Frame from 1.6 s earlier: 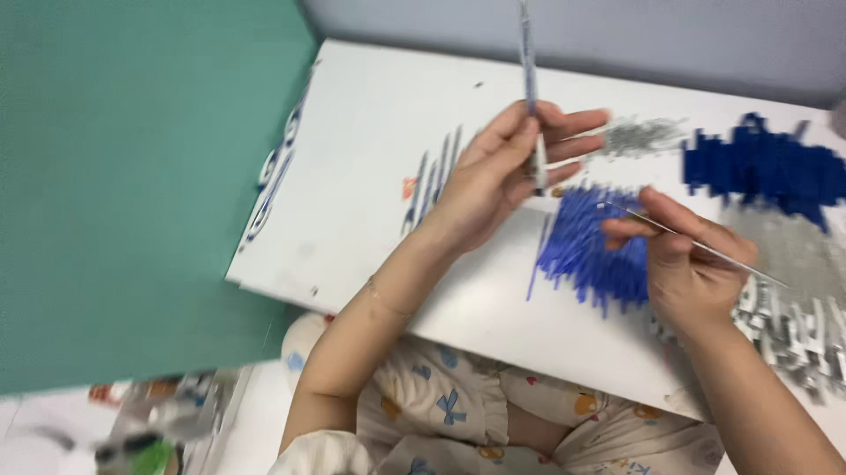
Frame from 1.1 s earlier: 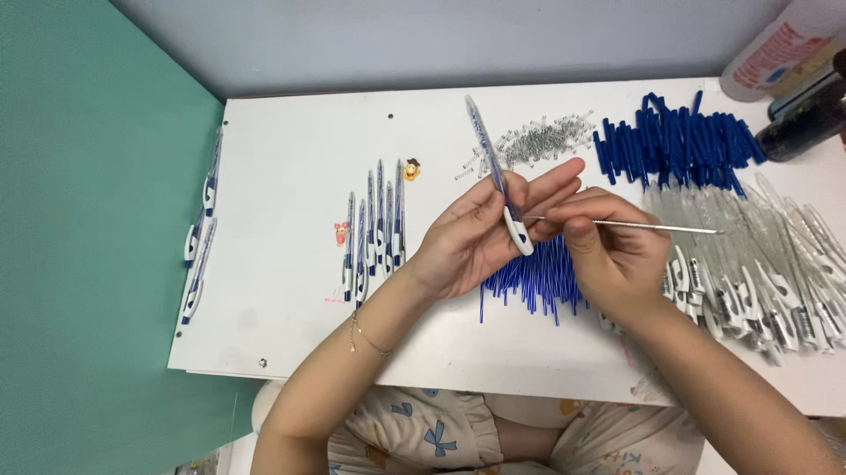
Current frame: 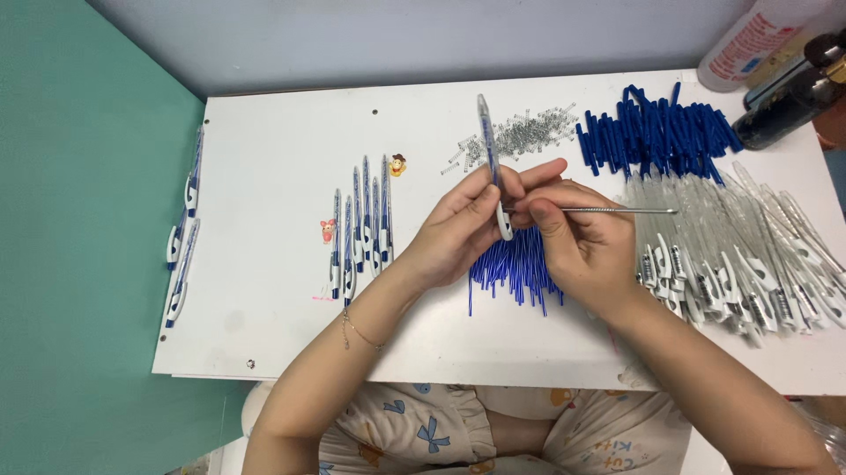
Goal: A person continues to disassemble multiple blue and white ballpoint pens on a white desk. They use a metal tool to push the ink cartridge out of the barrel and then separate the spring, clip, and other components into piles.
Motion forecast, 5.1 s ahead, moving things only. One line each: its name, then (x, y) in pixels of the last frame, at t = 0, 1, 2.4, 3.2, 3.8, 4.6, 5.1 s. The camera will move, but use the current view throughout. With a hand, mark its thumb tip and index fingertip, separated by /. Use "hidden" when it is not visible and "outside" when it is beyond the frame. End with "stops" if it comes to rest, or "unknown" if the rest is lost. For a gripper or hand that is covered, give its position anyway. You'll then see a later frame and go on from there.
thin metal tool: (592, 210) (551, 239) (553, 232) (771, 252) (699, 130) (567, 293) (570, 293)
clear pen barrel with white clip: (493, 166) (441, 146) (260, 101) (400, 95) (464, 119) (466, 130) (471, 165)
dark blue pen plunger: hidden (500, 212) (493, 221) (694, 195) (697, 126) hidden hidden
blue ink refill: hidden hidden (440, 170) (476, 166) (517, 197) hidden hidden
left hand: (498, 180)/(530, 187) (456, 165)/(473, 165) (271, 112)/(288, 114) (463, 138)/(423, 139) (507, 170)/(474, 167) (477, 151)/(453, 160) (514, 184)/(499, 181)
right hand: (529, 196)/(514, 206) (512, 214)/(497, 211) (507, 217)/(495, 226) (707, 224)/(708, 216) (696, 120)/(705, 122) (540, 266)/(551, 277) (533, 260)/(544, 244)

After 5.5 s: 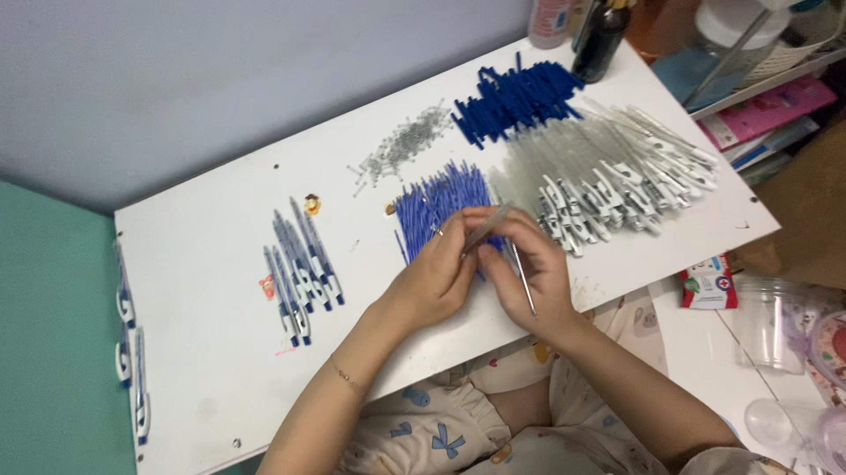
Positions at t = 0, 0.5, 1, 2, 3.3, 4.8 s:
thin metal tool: (521, 270) (718, 157) (696, 154) (453, 145) (441, 213) (448, 210)
clear pen barrel with white clip: (484, 230) (685, 131) (666, 146) hidden hidden hidden
clear pen barrel with white clip: hidden hidden hidden (361, 156) (298, 162) (303, 157)
dark blue pen plunger: hidden hidden hidden hidden (387, 200) (405, 174)
left hand: (482, 254)/(491, 233) (319, 227)/(292, 233) (304, 249)/(294, 247) (406, 224)/(377, 168) (361, 193)/(321, 180) (357, 191)/(324, 175)
right hand: (477, 242)/(469, 225) (686, 129)/(684, 126) (677, 128)/(674, 121) (435, 144)/(421, 167) (384, 206)/(382, 201) (393, 203)/(392, 201)

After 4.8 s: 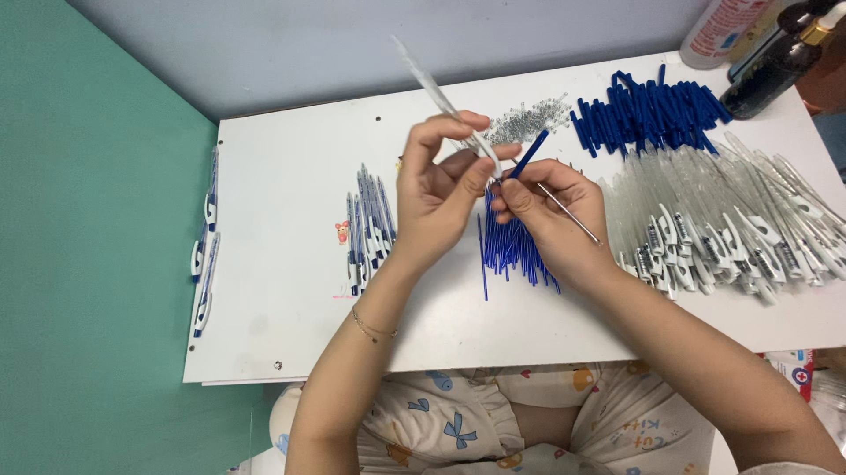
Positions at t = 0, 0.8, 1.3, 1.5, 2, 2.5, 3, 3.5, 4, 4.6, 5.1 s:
thin metal tool: (560, 206) (581, 201) (549, 255) (564, 259) outside (718, 121) (678, 273) outside (831, 193) (784, 172) (610, 161)
clear pen barrel with white clip: (448, 108) (400, 84) (445, 121) (444, 130) (497, 127) (499, 130) (592, 239) (833, 197) (822, 205) hidden hidden
clear pen barrel with white clip: hidden hidden hidden hidden hidden hidden hidden hidden hidden (485, 155) (458, 151)
dark blue pen plunger: (527, 156) (538, 165) (527, 197) (544, 192) outside (711, 109) hidden hidden hidden hidden hidden
blue ink refill: (494, 208) (522, 175) (517, 221) (528, 233) stops
left hand: (488, 159)/(464, 133) (428, 119)/(432, 126) (461, 154)/(456, 153) (461, 159)/(454, 150) (481, 168)/(504, 146) (489, 174)/(504, 159) (588, 268)/(580, 253) (377, 201)/(356, 183) (379, 208)/(356, 183) (484, 155)/(475, 119) (532, 229)/(440, 77)
right hand: (506, 182)/(502, 180) (530, 187)/(540, 181) (535, 214)/(540, 213) (546, 219)/(549, 215) outside (717, 118)/(708, 112) (623, 235)/(606, 217) (819, 179)/(826, 178) (827, 185)/(820, 185) (753, 145)/(668, 154) (556, 166)/(551, 169)

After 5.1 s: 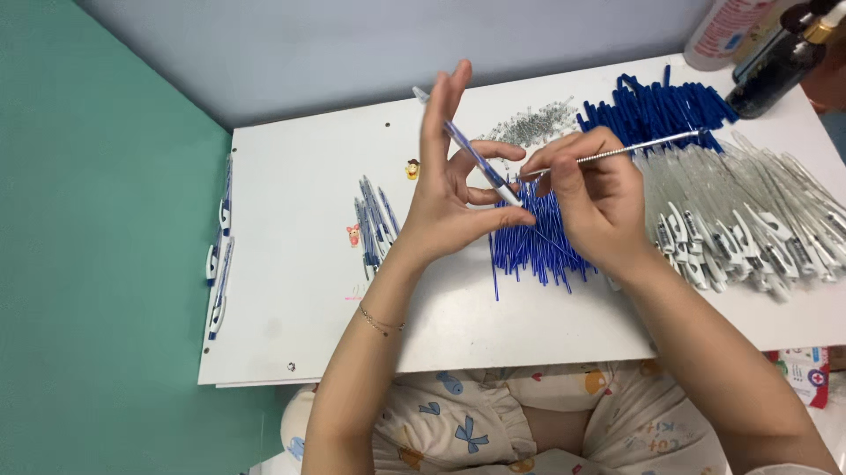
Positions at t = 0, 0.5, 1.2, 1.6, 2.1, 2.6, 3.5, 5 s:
thin metal tool: (611, 153) (585, 173) (565, 185) (560, 196) (572, 199) (568, 199) (580, 272) hidden
clear pen barrel with white clip: (467, 146) (474, 143) (473, 151) (437, 133) (344, 117) (395, 123) (384, 121) (463, 152)
dark blue pen plunger: hidden hidden hidden hidden (508, 157) (509, 164) (549, 202) (713, 116)
blue ink refill: hidden hidden hidden hidden (452, 138) (481, 157) (523, 174) (476, 280)
left hand: (538, 219)/(450, 77) (530, 191)/(477, 84) (516, 186)/(448, 92) (500, 159)/(391, 81) (373, 108)/(296, 76) (425, 122)/(372, 80) (434, 123)/(436, 121) (471, 173)/(481, 157)
right hand: (559, 159)/(555, 163) (529, 176)/(531, 176) (519, 175)/(518, 180) (524, 167)/(511, 154) (522, 168)/(521, 158) (515, 175)/(519, 162) (555, 220)/(550, 216) (725, 117)/(721, 111)

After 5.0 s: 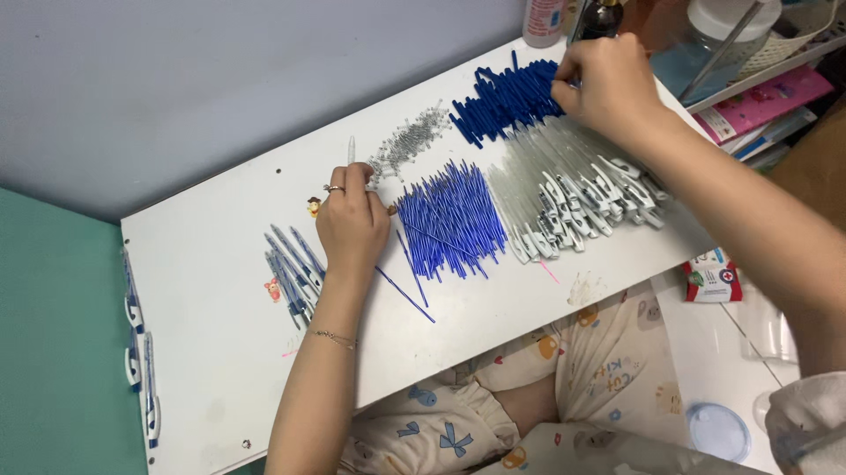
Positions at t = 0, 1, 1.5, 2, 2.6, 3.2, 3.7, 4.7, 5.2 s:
thin metal tool: hidden (714, 205) hidden hidden (421, 295) (435, 312) (402, 321) (446, 224) (475, 162)
clear pen barrel with white clip: (350, 178) (694, 132) (675, 141) hidden hidden hidden hidden hidden hidden
clear pen barrel with white clip: hidden hidden hidden (288, 268) (288, 268) (289, 255) (299, 199) (281, 141) (316, 148)
blue ink refill: (403, 293) (405, 291) (419, 276) (409, 285) (409, 285) (411, 283) (408, 294) hidden hidden
blue ink refill: (411, 268) (411, 268) (411, 268) (411, 268) (411, 268) (411, 280) (413, 291) hidden hidden
left hand: (365, 196)/(369, 178) (392, 283)/(383, 268) (405, 269)/(396, 259) (324, 300)/(295, 297) (325, 281)/(311, 294) (301, 282)/(303, 288) (304, 240)/(312, 221) (299, 173)/(306, 159) (361, 187)/(339, 148)
right hand: (564, 83)/(559, 79) (684, 153)/(686, 143) (679, 155)/(677, 148) (603, 152)/(603, 150) (413, 287)/(392, 282) (432, 307)/(415, 321) (424, 323)/(414, 335) (434, 265)/(413, 271) (435, 177)/(414, 187)

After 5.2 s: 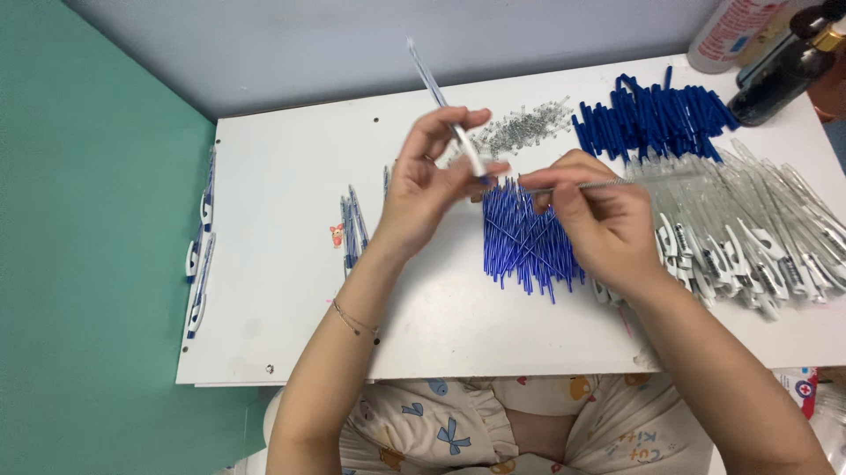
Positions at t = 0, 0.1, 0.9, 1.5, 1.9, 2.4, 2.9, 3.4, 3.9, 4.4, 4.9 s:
thin metal tool: (611, 182) (615, 169) (593, 157) (588, 164) (576, 192) (555, 226) (557, 230) (563, 232) (569, 223) (693, 154) (698, 124)
clear pen barrel with white clip: (447, 112) (477, 139) (507, 158) (505, 161) (453, 133) (435, 130) (433, 135) (303, 101) (350, 125) (356, 92) (414, 107)
dark blue pen plunger: hidden hidden hidden hidden hidden (503, 201) (508, 197) (500, 196) (506, 192) (668, 139) (693, 118)
left hand: (474, 167)/(464, 119) (505, 201)/(494, 148) (543, 225)/(532, 160) (540, 226)/(530, 160) (510, 188)/(486, 144) (480, 170)/(464, 144) (487, 168)/(462, 145) (355, 122)/(334, 102) (386, 133)/(388, 110) (399, 118)/(403, 116) (453, 136)/(453, 127)
right hand: (560, 184)/(528, 185) (579, 164)/(546, 170) (576, 157)/(550, 173) (567, 165)/(547, 182) (542, 175)/(535, 166) (512, 206)/(502, 203) (510, 203)/(515, 190) (509, 206)/(511, 196) (511, 207)/(516, 196) (680, 139)/(671, 136) (704, 109)/(742, 117)

